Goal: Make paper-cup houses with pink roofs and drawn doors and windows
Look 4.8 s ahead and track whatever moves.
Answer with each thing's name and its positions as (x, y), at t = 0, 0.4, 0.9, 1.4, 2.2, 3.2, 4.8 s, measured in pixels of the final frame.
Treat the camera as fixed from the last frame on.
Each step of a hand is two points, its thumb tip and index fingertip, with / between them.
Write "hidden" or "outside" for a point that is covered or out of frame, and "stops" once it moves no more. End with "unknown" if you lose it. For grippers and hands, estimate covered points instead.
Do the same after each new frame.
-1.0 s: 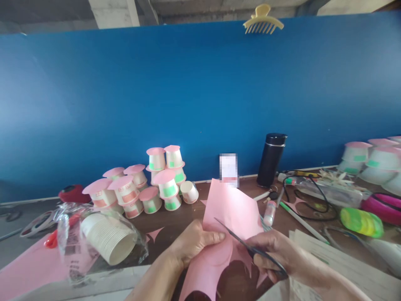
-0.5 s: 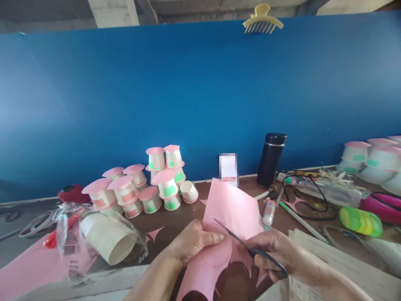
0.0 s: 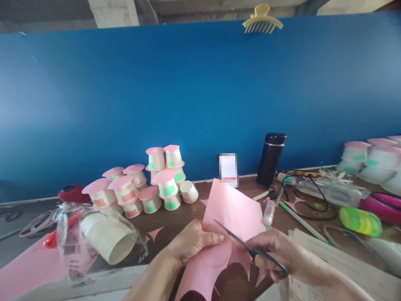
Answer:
black-handled scissors: (251, 249) (252, 250) (253, 252) (252, 252) (250, 252) (251, 254) (261, 215)
pink paper sheet with circular cutouts: (222, 237) (223, 238) (223, 239) (223, 240) (223, 240) (225, 243) (244, 199)
left hand: (227, 239)/(230, 235) (227, 241)/(229, 237) (227, 243)/(228, 239) (227, 243)/(229, 239) (227, 242)/(230, 236) (229, 247)/(232, 236) (208, 209)/(215, 229)
right hand: (254, 263)/(255, 271) (257, 268)/(250, 273) (256, 267)/(241, 261) unknown

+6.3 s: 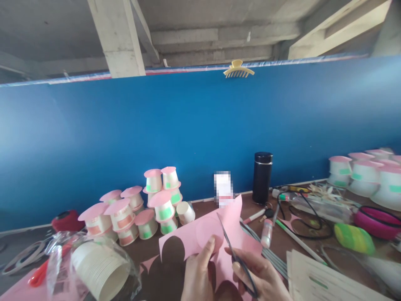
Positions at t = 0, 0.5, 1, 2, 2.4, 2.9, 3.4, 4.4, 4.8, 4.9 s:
left hand: (212, 242)/(222, 250) (210, 240)/(221, 256) (212, 235)/(218, 260) (210, 234)/(217, 252) (209, 236)/(214, 249) (207, 236)/(211, 251) (209, 236)/(207, 258) (212, 237)/(209, 262) (212, 236)/(210, 253) (213, 235)/(210, 250)

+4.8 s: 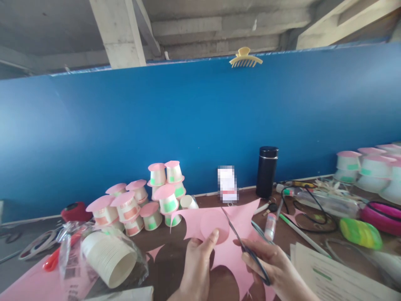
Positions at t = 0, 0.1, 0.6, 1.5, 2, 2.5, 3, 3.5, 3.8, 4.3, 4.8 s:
pink paper sheet with circular cutouts: (227, 236) (227, 236) (227, 236) (227, 236) (227, 237) (225, 242) stops
left hand: (217, 228)/(214, 244) (217, 227)/(214, 242) (216, 227)/(208, 243) (216, 226)/(211, 239) (214, 228)/(214, 236) (215, 231)/(212, 237) (216, 229)/(217, 240) (217, 227)/(219, 238) (217, 226)/(217, 235) (216, 226)/(213, 236) (215, 226)/(216, 234)
right hand: (241, 250)/(233, 244) (241, 250)/(233, 244) (241, 251)/(232, 244) (241, 251)/(232, 244) (241, 252)/(233, 246) (237, 260)/(229, 250) (238, 258)/(229, 248) stops

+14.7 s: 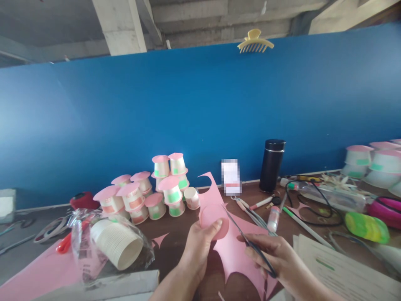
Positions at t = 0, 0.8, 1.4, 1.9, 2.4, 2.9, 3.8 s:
left hand: (221, 218)/(224, 215) (220, 218)/(224, 217) (218, 216)/(220, 221) (215, 215)/(215, 225) (217, 216)/(219, 219) (220, 217)/(222, 221) (220, 216)/(222, 220)

